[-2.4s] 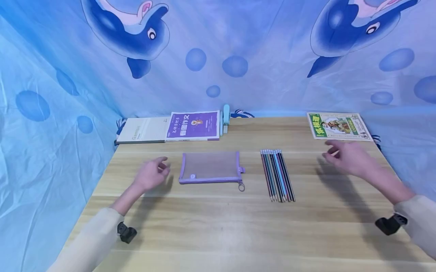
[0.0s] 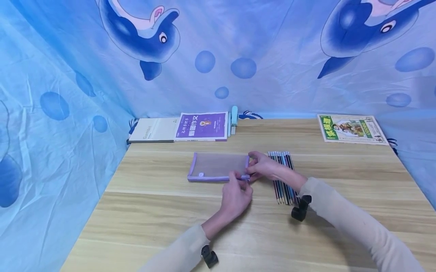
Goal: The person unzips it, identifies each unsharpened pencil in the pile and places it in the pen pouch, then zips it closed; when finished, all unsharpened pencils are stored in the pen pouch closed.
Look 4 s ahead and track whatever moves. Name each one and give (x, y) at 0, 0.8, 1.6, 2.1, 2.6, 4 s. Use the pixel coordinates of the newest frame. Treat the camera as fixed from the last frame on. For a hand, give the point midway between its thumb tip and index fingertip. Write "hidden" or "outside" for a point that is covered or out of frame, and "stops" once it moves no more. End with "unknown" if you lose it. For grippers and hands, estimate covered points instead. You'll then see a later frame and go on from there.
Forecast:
purple mesh zipper pouch: (219, 167) (218, 170) (223, 169) (223, 169) (224, 172) (219, 179)
left hand: (240, 183) (241, 183) (208, 186) (185, 187) (196, 184) (220, 183)
right hand: (244, 163) (243, 165) (248, 165) (249, 165) (249, 166) (277, 174)

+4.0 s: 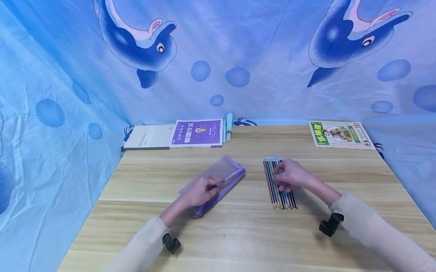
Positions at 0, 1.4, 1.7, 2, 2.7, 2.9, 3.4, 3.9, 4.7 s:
yellow pencil: hidden (272, 184) (271, 184) (270, 180) (256, 173) (248, 170) (230, 170) (226, 172) hidden
left hand: (217, 188) (217, 182) (217, 182) (217, 180) (215, 175) (215, 173) (216, 170) (217, 169) (214, 167)
right hand: (272, 178) (267, 178) (266, 178) (265, 173) (255, 160) (247, 159) (229, 161) (224, 165) (234, 165)

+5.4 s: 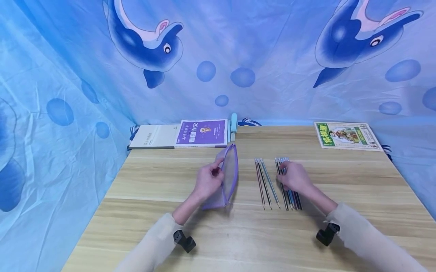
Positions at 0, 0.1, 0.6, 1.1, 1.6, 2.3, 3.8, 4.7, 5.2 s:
black striped pencil: (281, 185) (281, 185) (278, 185) (275, 182) (261, 172) (241, 168) hidden hidden hidden
right hand: (276, 174) (276, 174) (273, 177) (271, 172) (258, 160) (242, 156) (254, 161) (286, 177) (284, 176)

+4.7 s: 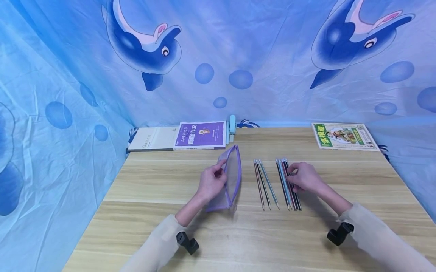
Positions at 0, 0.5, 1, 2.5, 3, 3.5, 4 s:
pink and black striped pencil: (290, 185) (289, 185) (287, 185) (261, 173) (240, 166) (233, 171) hidden
right hand: (284, 177) (283, 176) (282, 179) (260, 164) (240, 160) (230, 169) (236, 167)

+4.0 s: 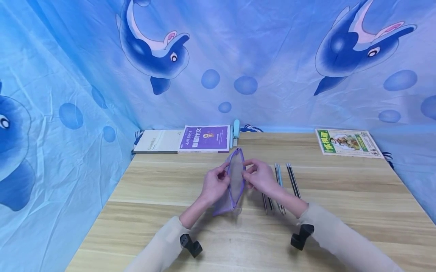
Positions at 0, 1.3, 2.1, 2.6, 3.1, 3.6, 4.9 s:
dark striped pencil: (294, 187) (293, 190) (289, 186) (270, 176) (252, 167) (241, 171) hidden
right hand: (240, 170) (285, 183) (283, 176) (271, 162) (254, 155) (243, 159) (281, 169)

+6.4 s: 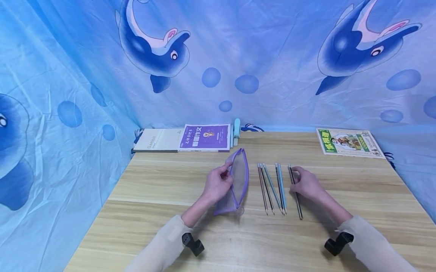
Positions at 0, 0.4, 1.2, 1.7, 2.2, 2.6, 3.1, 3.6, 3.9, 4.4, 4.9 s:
purple mesh zipper pouch: (233, 184) (233, 184) (233, 183) (233, 184) (233, 183) (233, 183) (232, 183) (233, 181) (234, 178) (229, 175) (229, 178)
black and white striped pencil: (295, 191) (283, 182) (256, 167) (245, 169) (241, 176) (244, 175) (237, 170) (236, 173) (235, 173) hidden hidden
left hand: (228, 171) (228, 171) (228, 171) (228, 172) (228, 171) (227, 171) (227, 171) (225, 169) (224, 168) (218, 166) (221, 171)
right hand: (290, 180) (281, 168) (256, 154) (245, 156) (239, 163) (254, 159) (245, 160) (246, 159) stops

